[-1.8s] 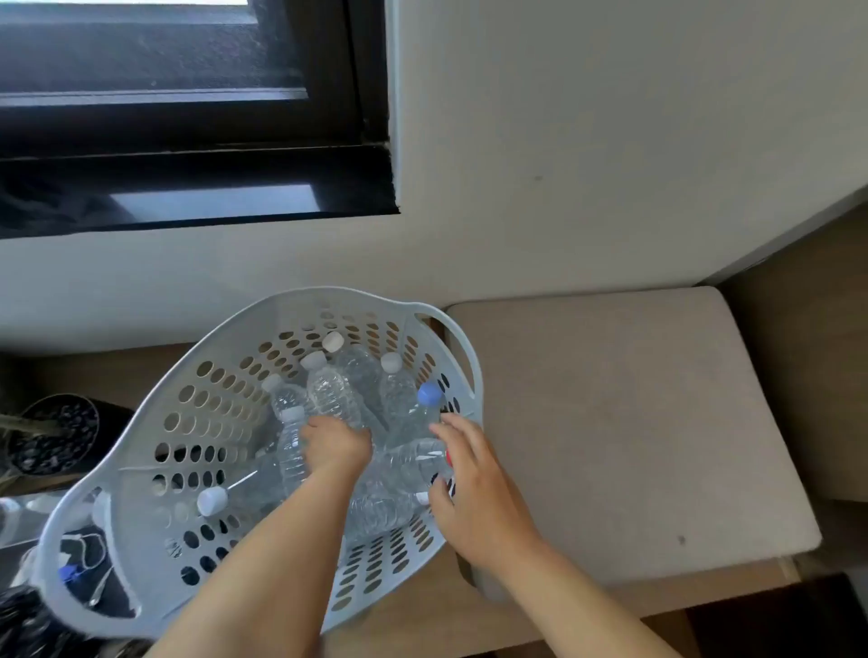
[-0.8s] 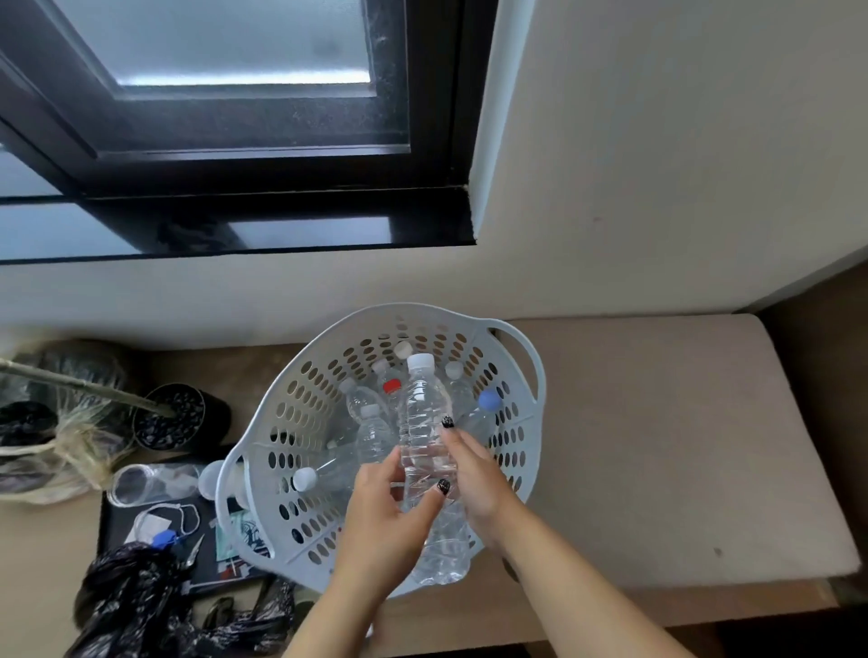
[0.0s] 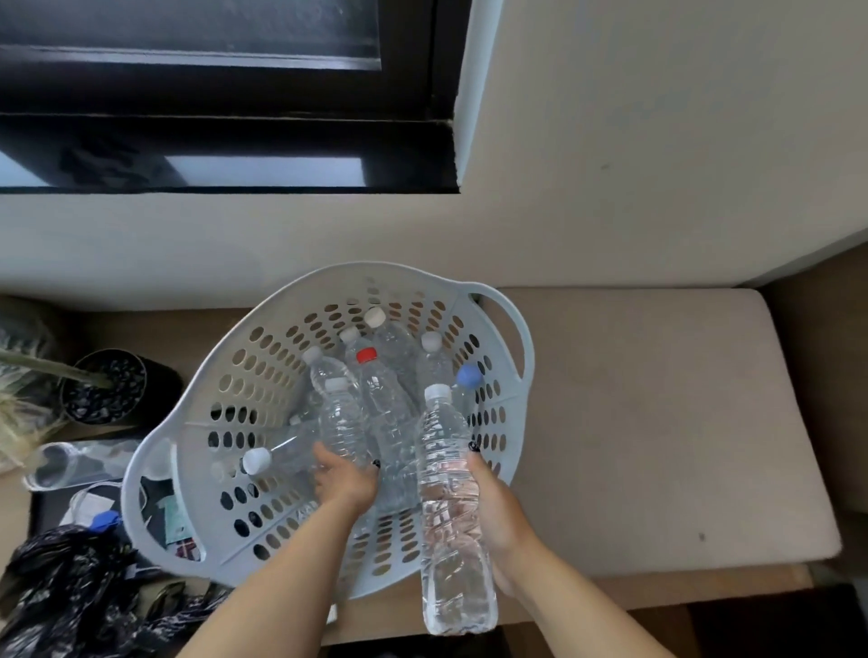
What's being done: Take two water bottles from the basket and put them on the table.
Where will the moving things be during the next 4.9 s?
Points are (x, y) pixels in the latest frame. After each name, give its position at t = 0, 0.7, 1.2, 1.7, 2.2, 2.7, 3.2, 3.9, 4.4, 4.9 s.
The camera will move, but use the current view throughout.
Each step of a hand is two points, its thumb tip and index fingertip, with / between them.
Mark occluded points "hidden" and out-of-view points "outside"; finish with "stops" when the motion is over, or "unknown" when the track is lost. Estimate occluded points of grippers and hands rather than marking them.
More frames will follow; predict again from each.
clear ribbed water bottle with white cap: (452, 513) (471, 516) outside hidden hidden hidden hidden hidden outside outside
clear ribbed water bottle with white cap: (347, 441) (352, 458) outside hidden hidden hidden hidden hidden hidden outside
left hand: (375, 461)/(313, 446) (365, 477)/(342, 418) unknown
right hand: (470, 450)/(454, 437) (511, 433)/(476, 428) unknown

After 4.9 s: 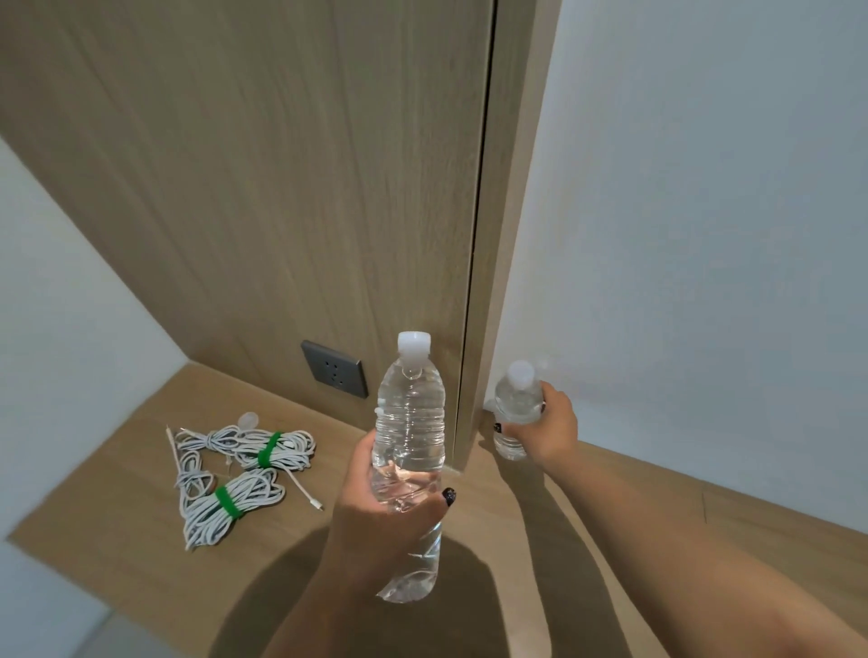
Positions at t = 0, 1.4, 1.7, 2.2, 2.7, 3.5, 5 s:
clear ribbed water bottle with white cap: (515, 412) (504, 394) stops
clear ribbed water bottle with white cap: (410, 468) (452, 469) (527, 482) (632, 504) (605, 457) (557, 418) (548, 412)
left hand: (444, 509)/(417, 441) (495, 522)/(465, 439) (570, 539)/(546, 452) (668, 572)/(661, 476) (565, 457)/(555, 385) (518, 386)/(522, 343) (527, 390)/(533, 337)
right hand: (500, 431)/(519, 395) (548, 394)/(549, 386) (607, 379)/(596, 377) (692, 437)/(689, 411) (616, 424)/(628, 407) (548, 395)/(577, 378) (547, 382)/(557, 401)

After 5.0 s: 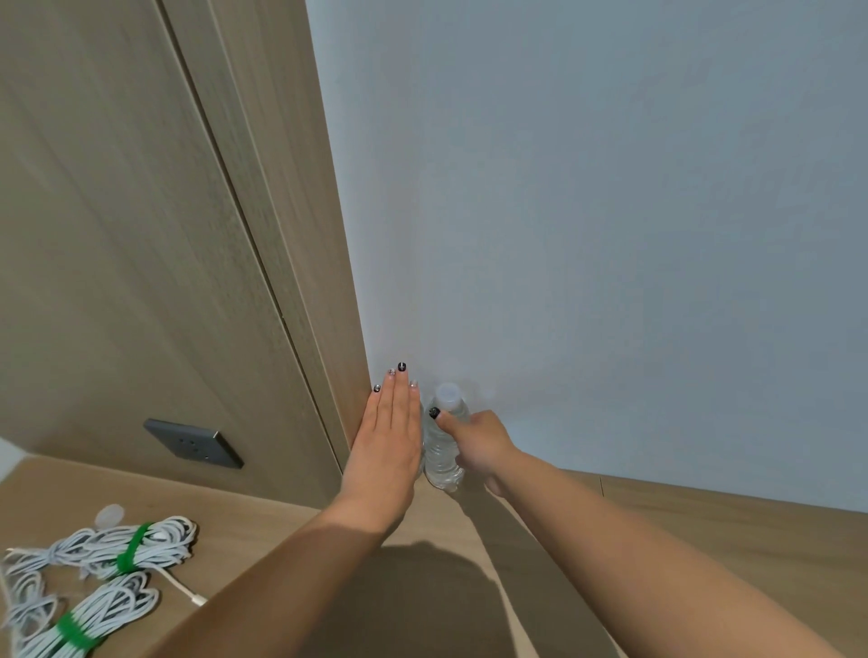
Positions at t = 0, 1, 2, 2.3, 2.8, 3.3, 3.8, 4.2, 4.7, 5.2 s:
left hand: (411, 429)/(406, 375) (450, 520)/(417, 396) outside unknown
right hand: (435, 414)/(449, 430) (487, 511)/(486, 396) outside unknown

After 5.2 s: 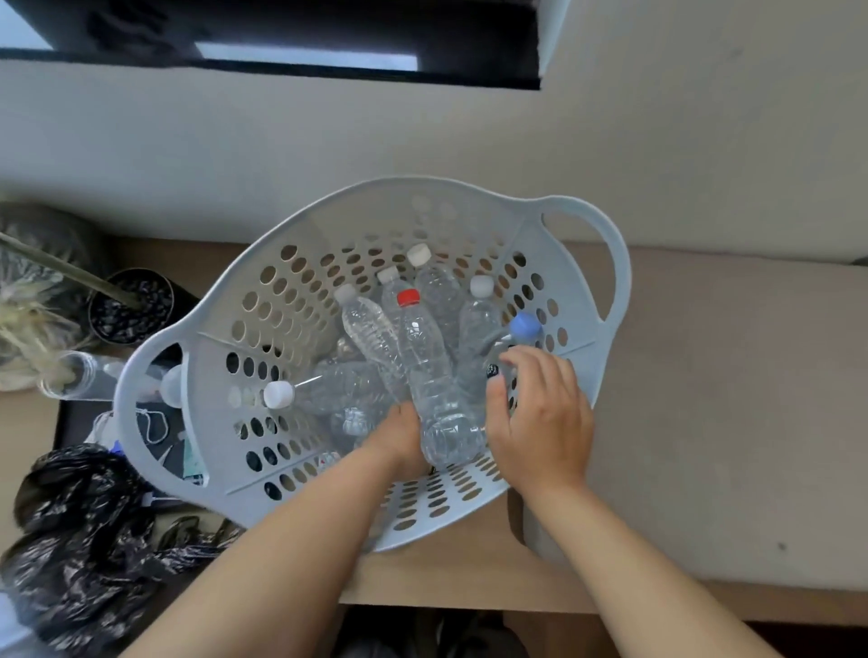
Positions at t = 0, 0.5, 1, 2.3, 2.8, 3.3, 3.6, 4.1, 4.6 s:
squarish clear water bottle with white cap: (438, 440) (435, 430) (410, 390) (460, 416) (479, 409) (806, 581) hidden hidden hidden
clear water bottle with wide white cap: (336, 389) (336, 389) (336, 389) (357, 394) (338, 389) (461, 432) hidden hidden hidden
left hand: (436, 471)/(418, 408) (421, 452)/(409, 403) (405, 381)/(418, 390) (352, 406)/(325, 372) (360, 411)/(308, 341) (375, 520)/(297, 401) unknown
right hand: (501, 374)/(502, 361) (506, 373)/(505, 369) (471, 356)/(453, 365) (491, 363)/(458, 369) (473, 353)/(446, 375) (829, 453)/(716, 483) unknown

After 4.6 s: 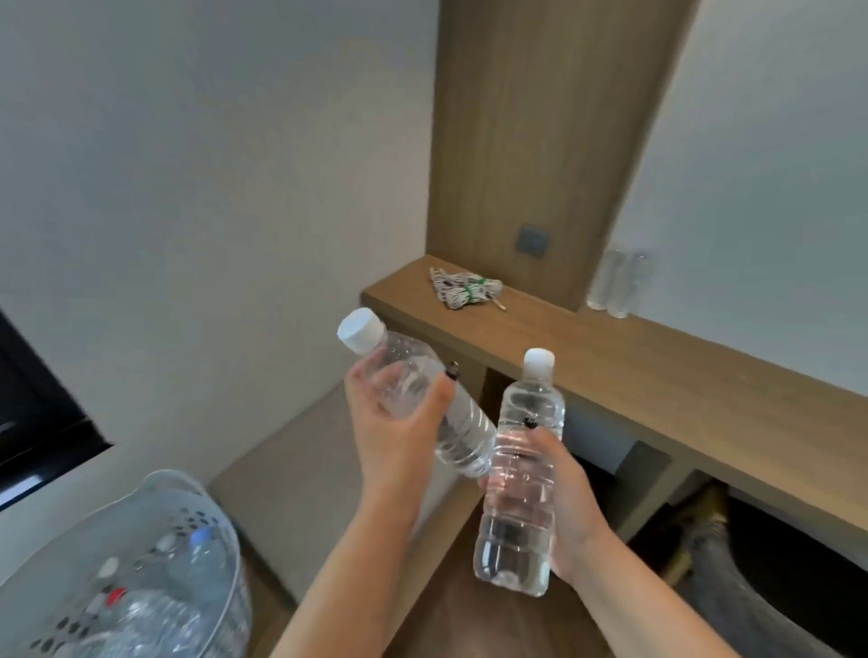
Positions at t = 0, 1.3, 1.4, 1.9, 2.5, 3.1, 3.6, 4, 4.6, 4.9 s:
squarish clear water bottle with white cap: (522, 475) (681, 328) (679, 326) (687, 294) (680, 292) (649, 300) (646, 299) (644, 302) (648, 287) (648, 288)
clear water bottle with wide white cap: (423, 396) (599, 274) (597, 278) (633, 261) (634, 258) (621, 265) (617, 265) (626, 253) (631, 248) (625, 252)
left hand: (464, 387)/(398, 349) (616, 296)/(596, 262) (614, 296)/(591, 265) (644, 276)/(625, 252) (645, 269)/(624, 249) (633, 274)/(615, 256) (630, 272)/(613, 253) (638, 262)/(623, 242) (645, 259)/(627, 236) (638, 261)/(621, 239)
right hand: (523, 434)/(495, 450) (687, 280)/(668, 300) (684, 279)/(667, 295) (681, 276)/(686, 273) (671, 279)/(682, 278) (645, 288)/(655, 287) (637, 288)/(655, 292) (645, 292)/(659, 299) (659, 264)/(656, 276) (661, 266)/(657, 280)

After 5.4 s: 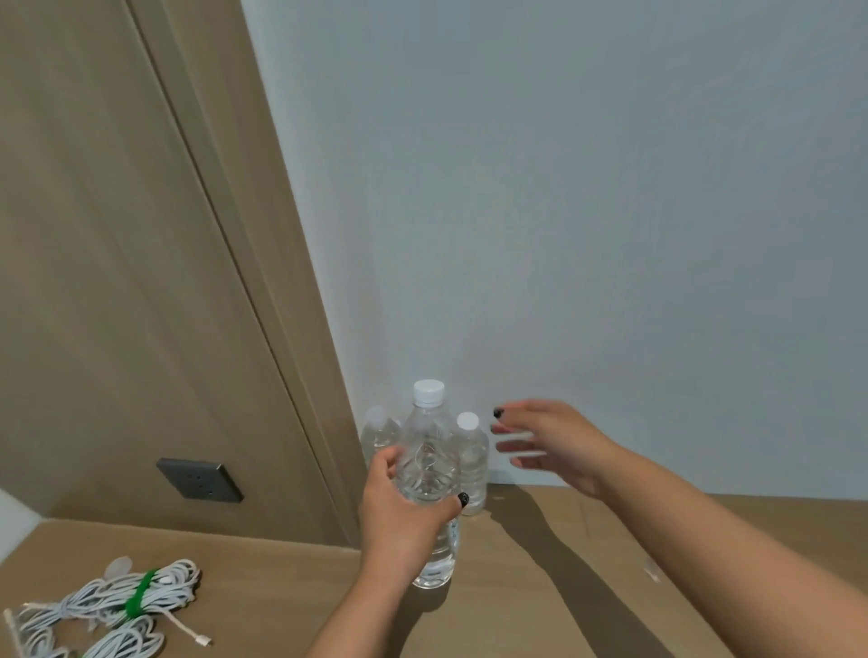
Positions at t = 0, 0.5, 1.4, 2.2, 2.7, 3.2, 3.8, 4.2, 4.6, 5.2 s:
clear water bottle with wide white cap: (430, 486) (498, 524) (508, 463) (504, 455) (506, 462) (515, 491) (515, 491) (515, 491) (515, 491) hidden
left hand: (467, 501)/(415, 447) (527, 547)/(487, 481) (429, 468)/(425, 409) (418, 481)/(419, 416) (426, 458)/(406, 386) (429, 483)/(387, 395) outside/(259, 559) outside unknown
right hand: (497, 417)/(492, 416) (501, 440)/(496, 434) (503, 435)/(520, 424) (485, 423)/(511, 441) (480, 434)/(533, 421) (471, 460)/(471, 391) (373, 626)/(366, 508) outside unknown

